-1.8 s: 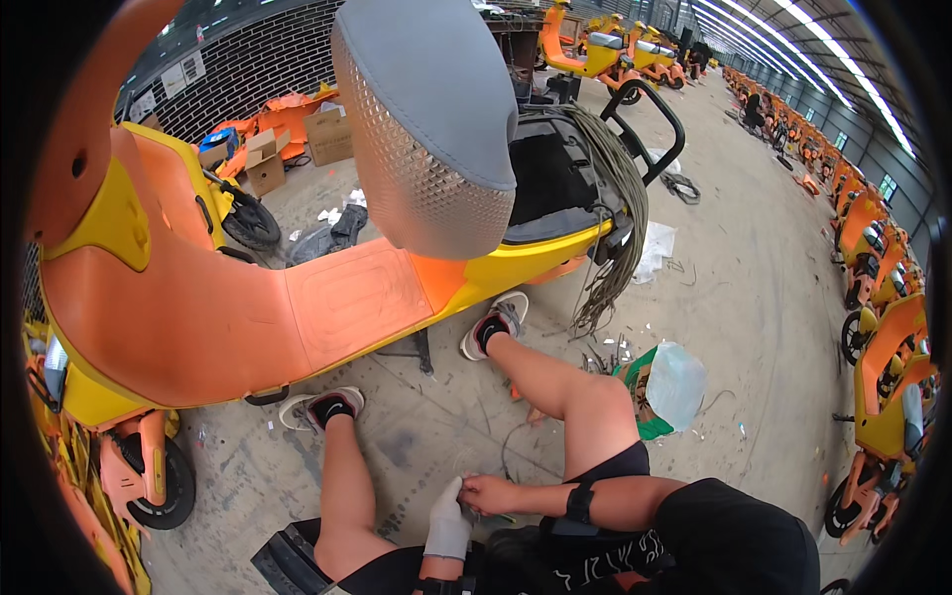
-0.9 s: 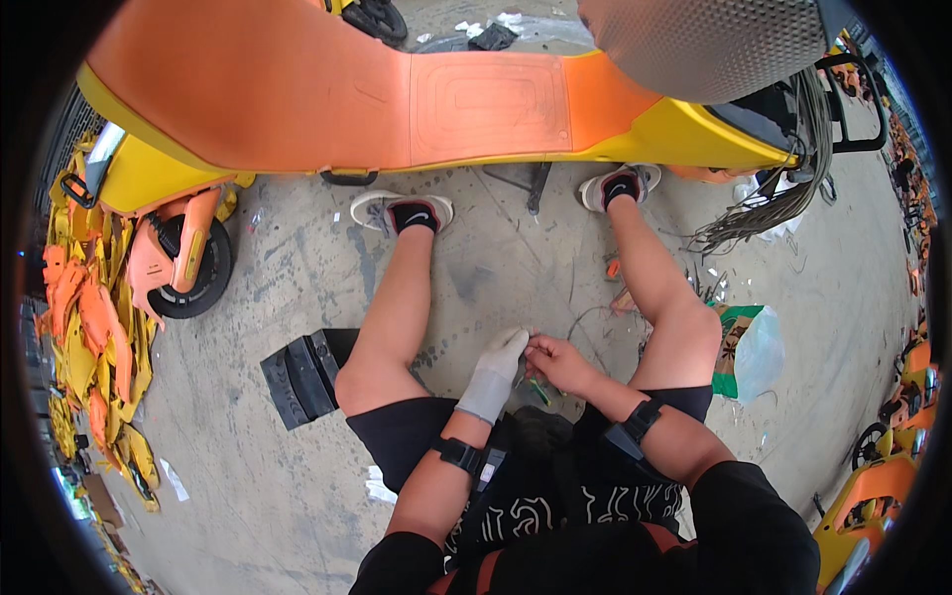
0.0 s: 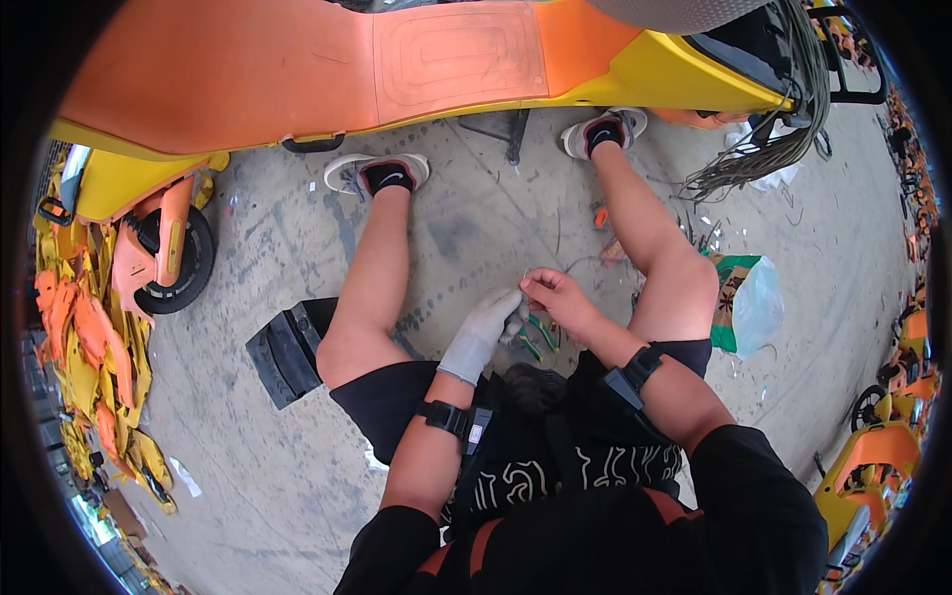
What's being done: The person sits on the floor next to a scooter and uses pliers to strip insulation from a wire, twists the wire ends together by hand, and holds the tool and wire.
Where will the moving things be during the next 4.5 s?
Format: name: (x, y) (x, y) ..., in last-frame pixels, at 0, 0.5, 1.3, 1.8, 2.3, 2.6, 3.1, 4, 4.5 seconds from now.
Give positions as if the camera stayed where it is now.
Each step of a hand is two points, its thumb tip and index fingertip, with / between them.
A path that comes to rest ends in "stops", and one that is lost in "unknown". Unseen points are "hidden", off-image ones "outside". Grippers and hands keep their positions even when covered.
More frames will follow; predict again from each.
green and yellow pliers: (531, 327) (531, 327) (530, 298) (530, 282) (541, 309) stops
thin metal wire: (521, 287) (520, 287) (491, 258) (479, 259) hidden hidden hidden hidden hidden
left hand: (518, 293)/(520, 314) (507, 293)/(519, 295) (484, 264)/(493, 266) (477, 275)/(486, 274) (507, 288)/(513, 297) (507, 294)/(513, 305) stops
right hand: (523, 282)/(519, 285) (534, 272)/(525, 278) (525, 348)/(537, 339) (536, 295)/(546, 303) (557, 336)/(545, 328) (554, 346)/(550, 342) (556, 353)/(554, 349) (550, 345)/(555, 336) (558, 346)/(553, 346)

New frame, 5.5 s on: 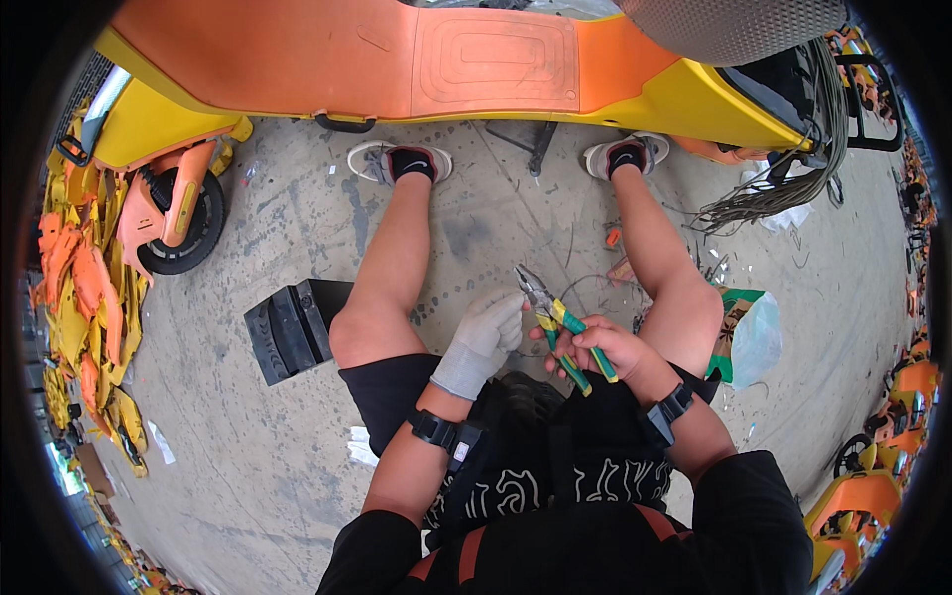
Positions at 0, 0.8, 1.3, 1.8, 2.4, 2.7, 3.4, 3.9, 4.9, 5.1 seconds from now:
green and yellow pliers: (553, 317) (568, 339) (536, 321) (544, 331) stops
thin metal wire: (527, 295) hidden hidden (525, 299) (539, 315) (539, 311) (532, 317) (511, 354) (451, 371) (433, 371)
left hand: (516, 297)/(522, 309) (474, 267)/(483, 270) (493, 271)/(502, 277) (519, 298)/(521, 308) (536, 322)/(539, 339) (539, 322)/(541, 338) (505, 326)/(507, 348) (427, 378)/(436, 399) (306, 515)/(317, 515) (256, 487)/(270, 488)
right hand: (580, 341)/(558, 352) (564, 356)/(579, 361) (543, 336)/(548, 333) (530, 312)/(525, 289) (549, 315)/(548, 309) (552, 313)/(550, 310) (555, 302)/(556, 296) (552, 301)/(553, 295) (548, 311)/(545, 306) (546, 314)/(543, 310)

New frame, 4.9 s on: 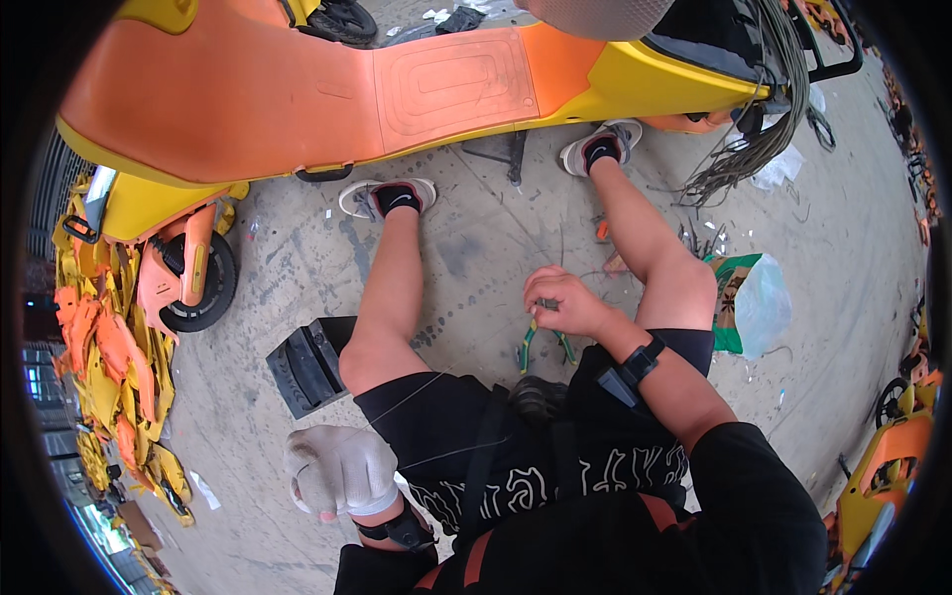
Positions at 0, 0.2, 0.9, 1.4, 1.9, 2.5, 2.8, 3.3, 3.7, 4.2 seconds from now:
thin metal wire: (439, 381) (426, 384) (411, 390) (427, 438) (460, 369) (439, 322) (416, 313) (415, 338) (413, 365) (474, 435)
left hand: (313, 510)/(326, 513) (279, 497)/(292, 498) (220, 522)/(234, 515) (298, 519)/(310, 519) (401, 382)/(410, 394) (338, 348)/(365, 363) (288, 354)/(310, 364) (248, 371)/(269, 382) (241, 415)/(261, 421) (374, 553)/(406, 559)
right hand: (537, 313)/(533, 309) (535, 317)/(532, 313) (539, 308)/(532, 305) (524, 308)/(509, 286) (513, 378)/(448, 342) (522, 338)/(534, 362) (549, 311)/(562, 337) (550, 316)/(544, 331) (546, 330)/(545, 338) (557, 327)/(556, 325)

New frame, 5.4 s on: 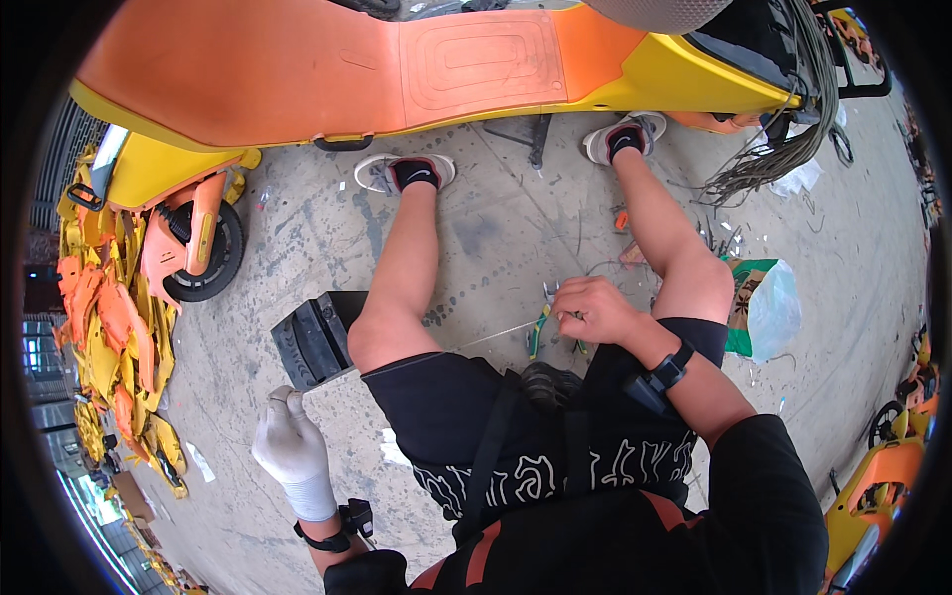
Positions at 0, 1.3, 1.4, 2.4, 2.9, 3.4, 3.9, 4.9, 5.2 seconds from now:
thin metal wire: (431, 354) hidden hidden (474, 301) (446, 306) (427, 314) (430, 309) (514, 308) (502, 327)
left hand: (291, 394)/(289, 391) (180, 388)/(183, 399) (183, 390)/(185, 398) (469, 324)/(471, 315) (380, 309)/(363, 316) (280, 337)/(275, 343) (261, 340)/(259, 345) (314, 362)/(314, 369) (324, 362)/(324, 369)
right hand: (565, 319)/(566, 316) (586, 267)/(583, 264) (585, 266)/(583, 263) (499, 285)/(486, 306) (536, 302)/(533, 322) (571, 291)/(569, 305) (582, 286)/(578, 300) (675, 236)/(687, 283) (713, 248)/(709, 282)

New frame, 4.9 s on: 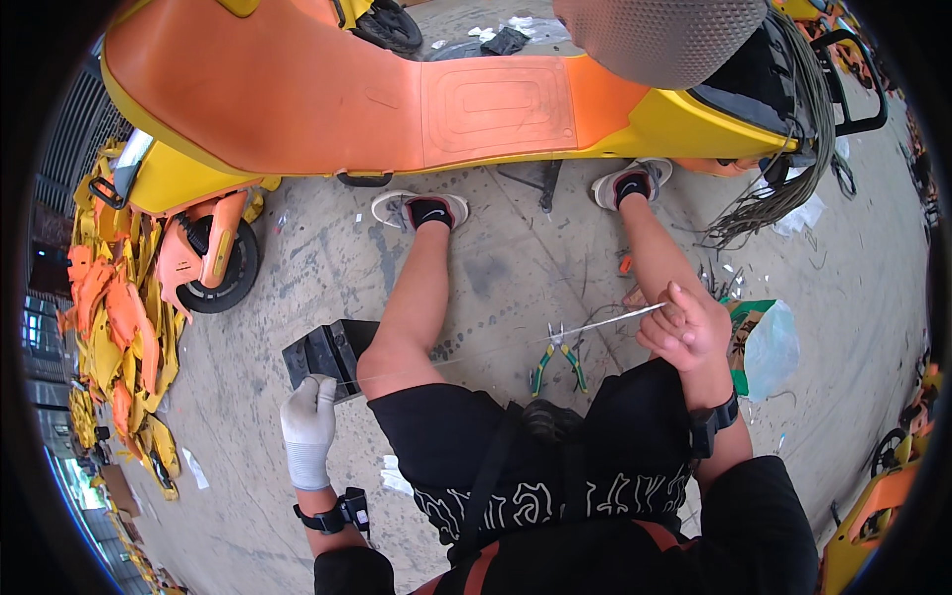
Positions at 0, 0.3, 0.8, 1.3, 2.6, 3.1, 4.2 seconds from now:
thin metal wire: (521, 345) (508, 362) (462, 356) (423, 399) (463, 348) (426, 422) hidden
left hand: (327, 382)/(326, 388) (337, 383)/(336, 390) (295, 411)/(298, 417) (260, 389)/(266, 395) (318, 418)/(323, 421) (236, 387)/(258, 397) (260, 390)/(281, 400)
right hand: (675, 282)/(684, 327) (708, 294)/(702, 326) (601, 298)/(595, 307) (583, 392)/(581, 386) (616, 267)/(601, 268) (587, 420)/(599, 431) (636, 366)/(635, 391)

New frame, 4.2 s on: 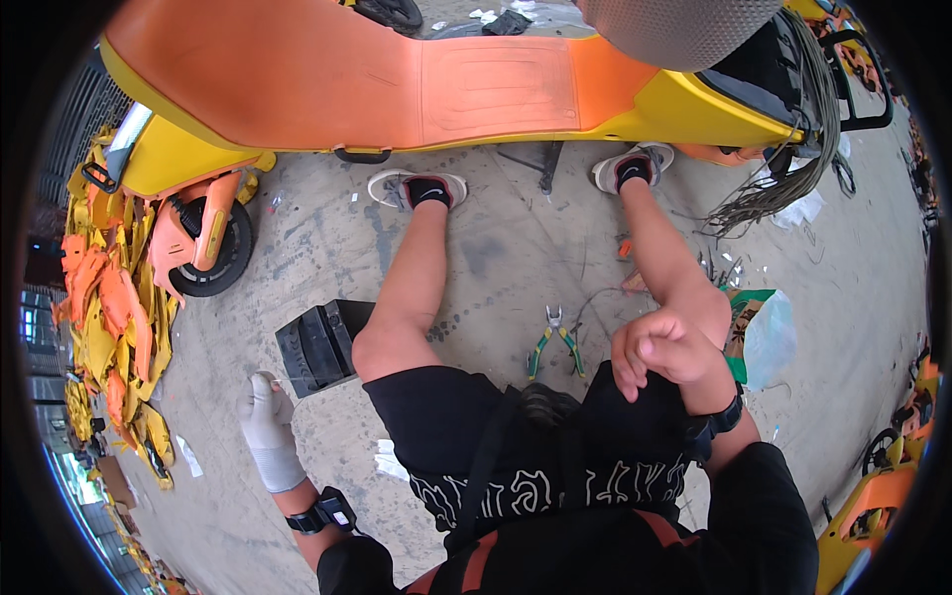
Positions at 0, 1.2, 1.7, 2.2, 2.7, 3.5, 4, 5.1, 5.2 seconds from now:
thin metal wire: hidden (484, 373) (528, 330) (455, 345) (491, 336) (537, 324) (555, 299) (481, 279) (480, 281)
left hand: (251, 374)/(273, 384) (316, 367)/(324, 380) (330, 374)/(337, 389) (319, 372)/(324, 384) (334, 336)/(339, 337) (538, 328)/(537, 334) (527, 313)/(545, 324) (356, 308)/(371, 300) (353, 310)/(367, 301)
right hand: (641, 347)/(640, 373) (679, 360)/(680, 400) (706, 267)/(703, 287) (663, 265)/(660, 275) (620, 273)/(608, 293) (558, 312)/(553, 338) (585, 277)/(577, 289) (631, 251)/(622, 253) (632, 252)/(624, 255)

